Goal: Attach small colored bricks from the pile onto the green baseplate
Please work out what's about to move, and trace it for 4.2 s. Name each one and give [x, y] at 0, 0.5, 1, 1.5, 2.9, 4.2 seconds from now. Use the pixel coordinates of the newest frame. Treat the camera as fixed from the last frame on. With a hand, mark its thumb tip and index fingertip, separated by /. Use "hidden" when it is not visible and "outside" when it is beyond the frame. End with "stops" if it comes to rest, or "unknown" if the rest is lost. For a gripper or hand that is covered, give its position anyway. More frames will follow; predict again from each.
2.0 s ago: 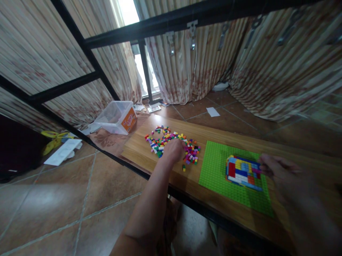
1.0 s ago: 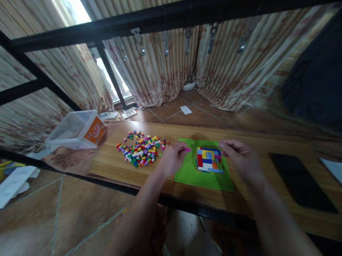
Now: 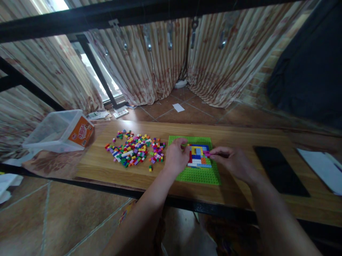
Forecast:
left hand: [188, 147]/[190, 143] [191, 152]/[190, 144] [191, 153]/[191, 145] [156, 139]/[158, 134] [123, 152]/[128, 145] [121, 155]/[125, 151]
right hand: [209, 155]/[208, 155] [205, 155]/[209, 154] [205, 155]/[209, 154] [224, 142]/[226, 146] unknown

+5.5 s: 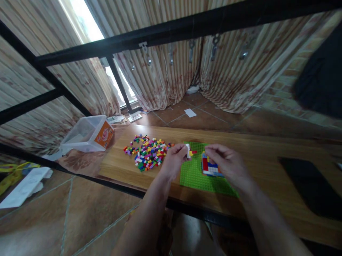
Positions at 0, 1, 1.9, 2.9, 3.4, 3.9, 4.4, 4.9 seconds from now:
long white brick: [188, 151] [197, 154] [199, 158] [199, 159] [199, 156] [204, 155] [196, 154] [199, 156]
small red brick: [194, 152] [214, 151] [208, 155] [209, 154] hidden hidden hidden hidden
small yellow brick: [191, 154] [201, 156] [201, 160] [202, 160] [202, 157] [207, 156] [213, 156] [209, 159]
left hand: [192, 147]/[190, 151] [202, 150]/[201, 153] [201, 154]/[202, 154] [202, 155]/[201, 154] [204, 156]/[200, 152] [206, 154]/[204, 152] [197, 153]/[198, 151] [198, 155]/[200, 153]
right hand: [206, 150]/[205, 150] [214, 147]/[211, 150] [211, 156]/[207, 156] [209, 153]/[210, 152] [212, 150]/[211, 150] [205, 155]/[205, 157] [213, 155]/[213, 156] [209, 157]/[211, 158]

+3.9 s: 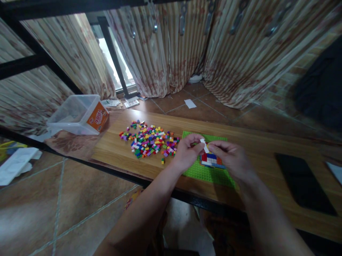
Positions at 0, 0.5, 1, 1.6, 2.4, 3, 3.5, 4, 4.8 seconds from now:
long white brick: [205, 146] [196, 144] [198, 147] [198, 147] [202, 149] [208, 154] stops
left hand: [207, 144]/[205, 142] [197, 143]/[198, 141] [198, 145]/[200, 143] [197, 146]/[200, 144] [201, 151]/[201, 148] [203, 155]/[206, 154] [204, 155]/[207, 155] [202, 151]/[205, 152] [203, 152]/[205, 154]
right hand: [206, 146]/[205, 148] [213, 146]/[212, 147] [208, 148]/[210, 149] [210, 146]/[213, 144] [213, 144]/[213, 142] [217, 141]/[216, 141] [211, 149]/[212, 144] stops

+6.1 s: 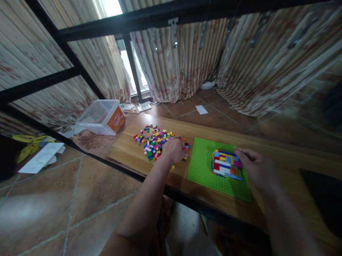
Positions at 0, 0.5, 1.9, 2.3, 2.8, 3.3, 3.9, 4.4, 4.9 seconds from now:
small purple brick: hidden hidden [220, 151] [228, 150] [216, 153] [217, 154] [218, 154] [215, 151] [214, 152]
left hand: [185, 152]/[183, 151] [180, 146]/[182, 149] [219, 154]/[221, 143] [209, 147]/[216, 146] [209, 153]/[218, 154] [211, 154]/[219, 155] [215, 154]/[219, 156] [212, 155]/[217, 150] [212, 155]/[217, 150]
right hand: [236, 152]/[233, 151] [238, 151]/[235, 151] [225, 151]/[220, 153] [228, 149]/[226, 149] [218, 153]/[217, 154] [218, 153]/[219, 152] [230, 149]/[226, 151] [218, 150]/[218, 150] [215, 150]/[218, 151]

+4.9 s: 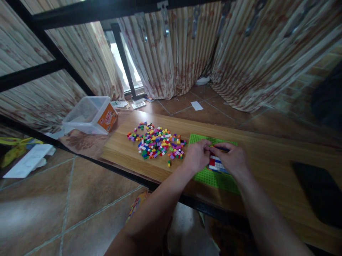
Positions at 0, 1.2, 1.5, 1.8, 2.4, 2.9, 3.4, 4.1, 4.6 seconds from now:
small dark brick: hidden [200, 147] [211, 151] [212, 150] [215, 150] [213, 150] [212, 150] [211, 150] hidden
left hand: [207, 152]/[213, 146] [198, 148]/[202, 150] [209, 152]/[213, 154] [210, 151]/[215, 154] [210, 152]/[217, 152] [210, 152]/[216, 151] [209, 151]/[215, 151] [208, 152]/[213, 153] [180, 138]/[182, 136]
right hand: [211, 147]/[213, 147] [231, 141]/[227, 143] [229, 142]/[224, 144] [227, 143]/[222, 145] [221, 146]/[218, 146] [214, 149]/[215, 146] stops

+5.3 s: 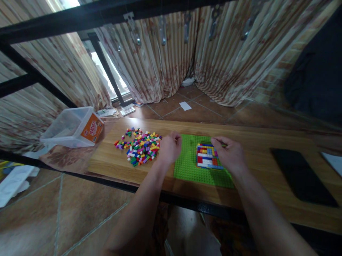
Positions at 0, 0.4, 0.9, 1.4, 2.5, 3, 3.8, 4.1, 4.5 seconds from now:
small dark red brick: [178, 140] [196, 148] [200, 148] [200, 148] [199, 149] [200, 151] [200, 151] [200, 151] hidden
left hand: [178, 139]/[181, 141] [193, 151]/[199, 150] [195, 150]/[202, 151] [196, 151]/[201, 152] [197, 151]/[200, 152] [164, 148]/[166, 149] [167, 151]/[169, 152] [170, 144]/[172, 146] [195, 144]/[195, 151]
right hand: [212, 139]/[210, 141] [212, 139]/[209, 140] [210, 141]/[207, 142] [202, 146]/[201, 143] [200, 148]/[201, 145] [204, 146]/[203, 144] [215, 139]/[214, 140] [216, 139]/[214, 139] [203, 147]/[201, 144]

